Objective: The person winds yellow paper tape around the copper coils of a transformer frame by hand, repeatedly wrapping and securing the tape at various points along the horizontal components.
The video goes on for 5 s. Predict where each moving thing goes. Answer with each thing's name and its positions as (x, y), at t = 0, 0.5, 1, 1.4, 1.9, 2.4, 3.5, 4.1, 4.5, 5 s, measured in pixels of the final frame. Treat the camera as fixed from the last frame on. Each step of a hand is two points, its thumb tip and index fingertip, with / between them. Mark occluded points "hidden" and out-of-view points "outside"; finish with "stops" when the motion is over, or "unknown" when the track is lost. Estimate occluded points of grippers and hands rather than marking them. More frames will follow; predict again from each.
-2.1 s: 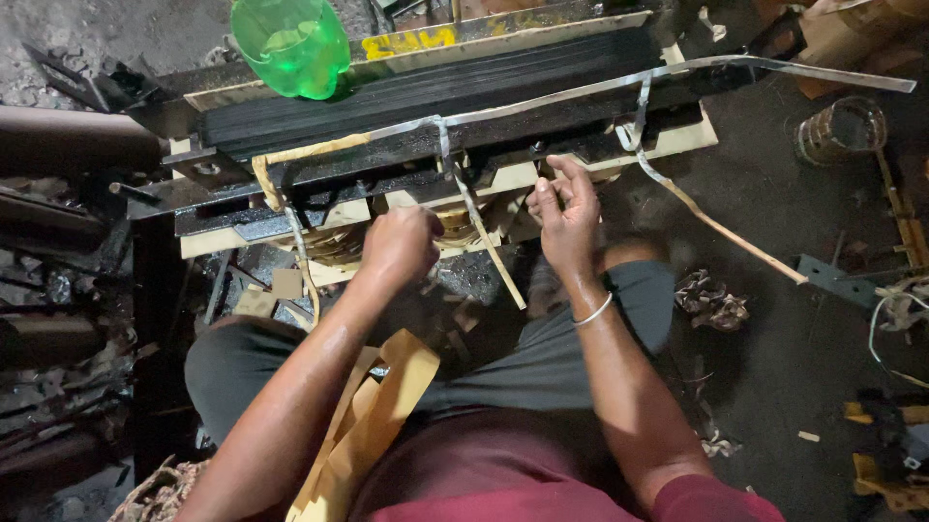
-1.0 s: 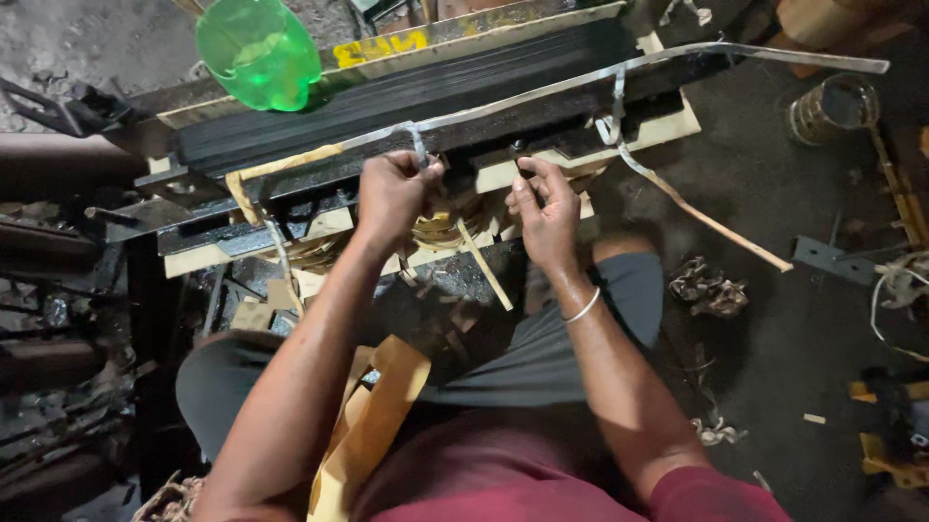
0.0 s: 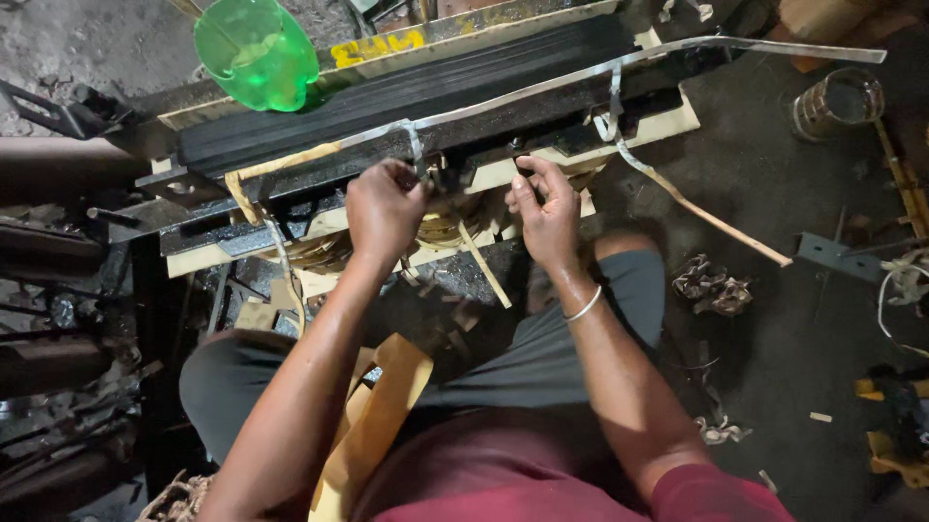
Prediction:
yellow paper tape strip: (363, 410) (363, 410) (363, 410) (363, 410) (315, 441) (308, 435) (395, 336) (402, 303) (413, 320) (365, 346)
left hand: (428, 180)/(413, 178) (416, 293)/(410, 286) (404, 314)/(396, 302) (283, 444)/(265, 423) (262, 514)/(233, 491) (213, 504)/(202, 490) (222, 413)/(225, 385) (214, 388)/(220, 365) (146, 389)/(192, 373) (220, 378)/(224, 362)
right hand: (517, 177)/(518, 161) (511, 177)/(503, 178) (507, 174)/(503, 164) (391, 368)/(383, 342) (381, 370)/(377, 334) (387, 362)/(381, 342) (542, 282)/(535, 263) (567, 250)/(566, 240) (585, 223)/(587, 217) (302, 349)/(274, 310)

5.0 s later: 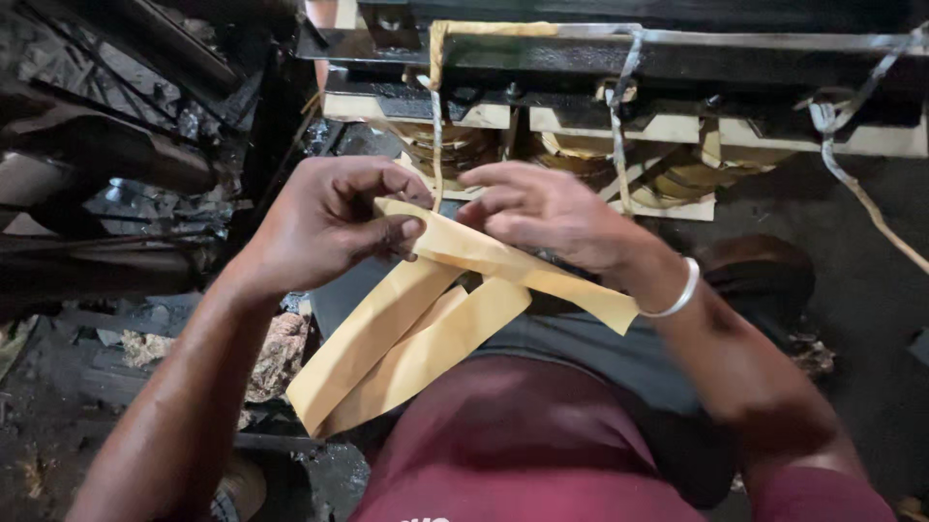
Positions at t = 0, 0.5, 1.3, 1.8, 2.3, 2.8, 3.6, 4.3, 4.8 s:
yellow paper tape strip: (501, 261) (494, 261) (505, 262) (486, 252) (481, 251) (539, 274) (573, 218) (603, 225) (610, 221)
left hand: (417, 221)/(425, 208) (409, 220)/(425, 206) (404, 209)/(415, 199) (371, 202)/(381, 194) (344, 179)/(352, 176) (427, 220)/(442, 205) (568, 142)/(581, 137) (611, 171)/(620, 175) (615, 180)/(626, 181)
right hand: (496, 228)/(468, 184) (442, 236)/(441, 190) (474, 252)/(477, 218) (502, 266)/(506, 234) (614, 315)/(620, 285) (709, 295)/(722, 237) (587, 241)/(606, 202) (545, 1)/outside outside

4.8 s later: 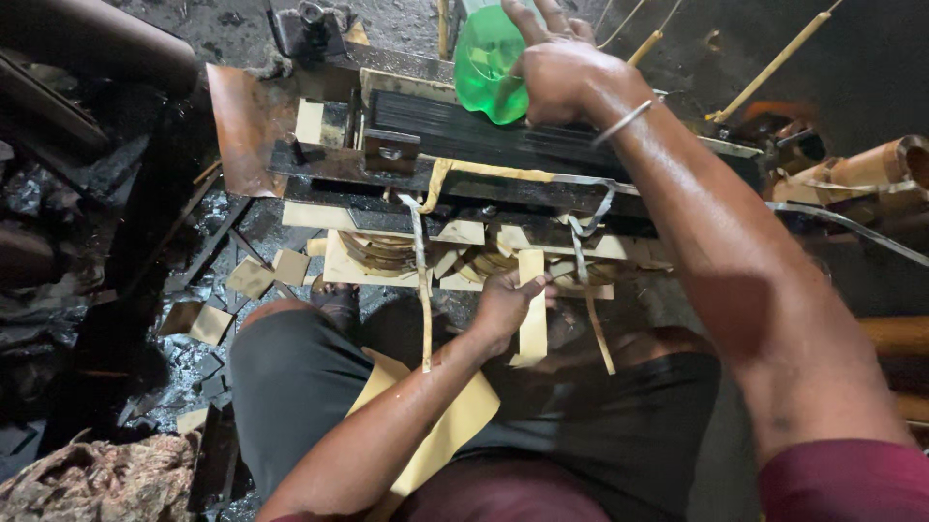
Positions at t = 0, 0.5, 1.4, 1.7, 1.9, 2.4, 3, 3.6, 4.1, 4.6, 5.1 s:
yellow paper tape strip: (533, 307) (534, 311) (541, 309) (547, 314) (546, 313) (547, 314) (549, 314) (611, 308) (602, 341) (596, 293) (614, 324)
left hand: (544, 277)/(551, 277) (545, 279)/(550, 279) (557, 283)/(559, 273) (566, 291)/(571, 274) (569, 290)/(573, 277) (570, 297)/(576, 282) (571, 300)/(574, 283) (544, 262)/(535, 240) (575, 236)/(575, 222) (572, 233)/(571, 225) (588, 250)/(592, 237)
right hand: (542, 122)/(508, 97) (538, 125)/(511, 84) (572, 270)/(566, 250) (609, 275)/(577, 255) (601, 276)/(584, 251) (614, 280)/(594, 256) (615, 295)/(609, 280) (623, 250)/(613, 247) (611, 235)/(605, 223) (604, 249)/(601, 239) (628, 260)/(621, 247)

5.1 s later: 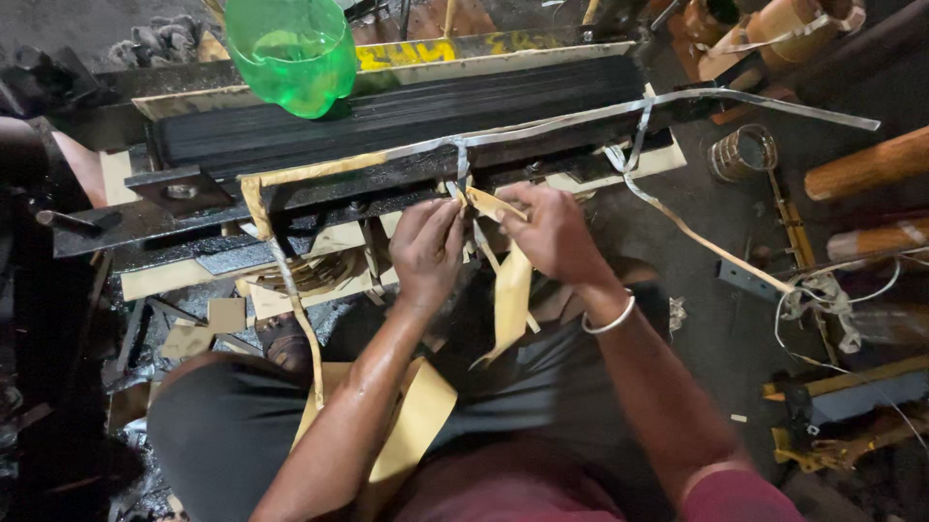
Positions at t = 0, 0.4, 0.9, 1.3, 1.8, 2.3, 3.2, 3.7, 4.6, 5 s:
yellow paper tape strip: (511, 283) (526, 276) (542, 249) (491, 231) (442, 300) (360, 207) (489, 166) (522, 197) (377, 256) (378, 180)
left hand: (459, 213)/(456, 199) (460, 204)/(460, 196) (464, 201)/(452, 185) (465, 206)/(459, 194) (438, 227)/(433, 220) (463, 221)/(452, 181) (458, 197)/(474, 174) (464, 197)/(467, 179) (471, 227)/(446, 197) (483, 221)/(472, 174)
right hand: (501, 210)/(493, 197) (509, 204)/(511, 195) (523, 185)/(528, 187) (495, 232)/(495, 229) (400, 192)/(411, 181) (422, 274)/(419, 273) (520, 205)/(540, 193) (540, 189)/(548, 206) (382, 199)/(397, 185) (495, 217)/(489, 171)

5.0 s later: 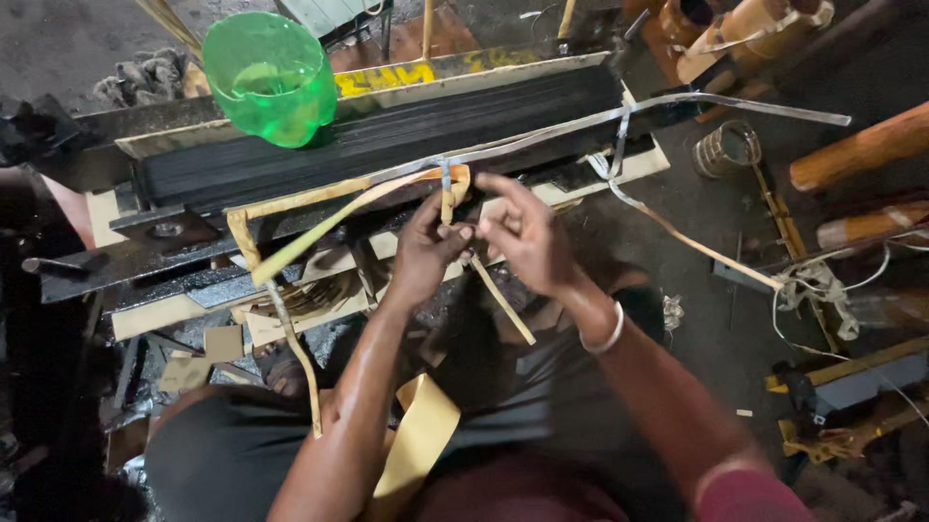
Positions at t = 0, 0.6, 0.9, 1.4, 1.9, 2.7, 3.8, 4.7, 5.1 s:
yellow paper tape strip: (363, 200) (469, 148) (485, 194) (485, 217) (371, 251) (375, 197) (459, 184) (483, 189) (392, 206)
left hand: (469, 233)/(455, 187) (457, 213)/(455, 186) (450, 214)/(451, 194) (451, 211)/(446, 187) (455, 251)/(422, 213) (468, 232)/(457, 180) (456, 217)/(462, 190) (450, 208)/(454, 186) (376, 238)/(415, 209)
right hand: (479, 229)/(471, 185) (490, 212)/(505, 190) (490, 188)/(510, 189) (466, 190)/(462, 199) (374, 206)/(385, 202) (467, 201)/(446, 174) (477, 203)/(492, 162) (470, 155)/(462, 167) (349, 226)/(380, 182)

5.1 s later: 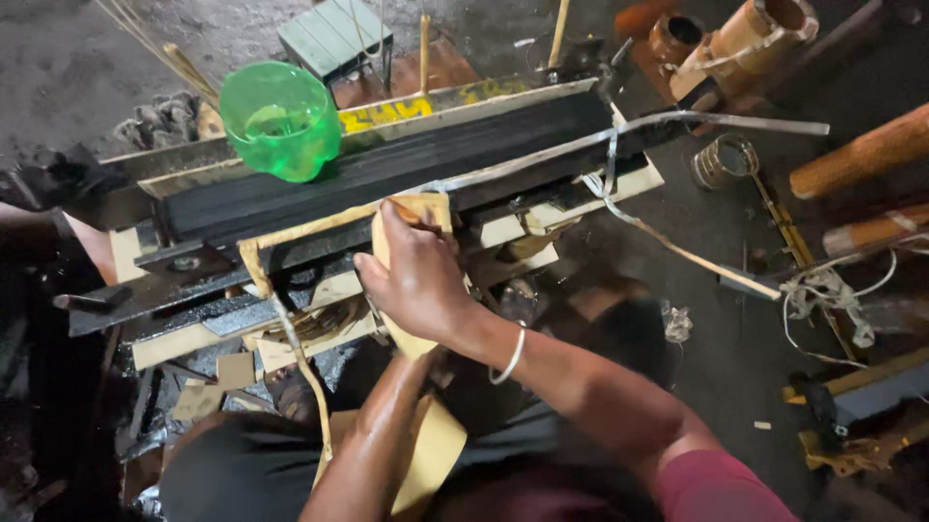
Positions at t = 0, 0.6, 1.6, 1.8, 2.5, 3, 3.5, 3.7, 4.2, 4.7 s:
yellow paper tape strip: (399, 232) (361, 241) (467, 190) (494, 198) (384, 166) (403, 206) (410, 218) (423, 222) (420, 213) (376, 163)
left hand: (385, 263)/(421, 234) (470, 255)/(424, 198) (461, 239)/(449, 196) (459, 239)/(445, 196) (419, 218)/(377, 185) (415, 222)/(409, 224) (410, 225)/(422, 244) (421, 232)/(418, 248) (421, 254)/(412, 239) (352, 256)/(350, 223)
right hand: (360, 253)/(387, 211) (383, 316)/(390, 283) (485, 220)/(497, 183) (464, 226)/(491, 193) (426, 198)/(399, 168) (430, 204)/(411, 174) (419, 197)/(419, 167) (447, 221)/(435, 184) (422, 181)/(416, 174) (394, 175)/(389, 163)

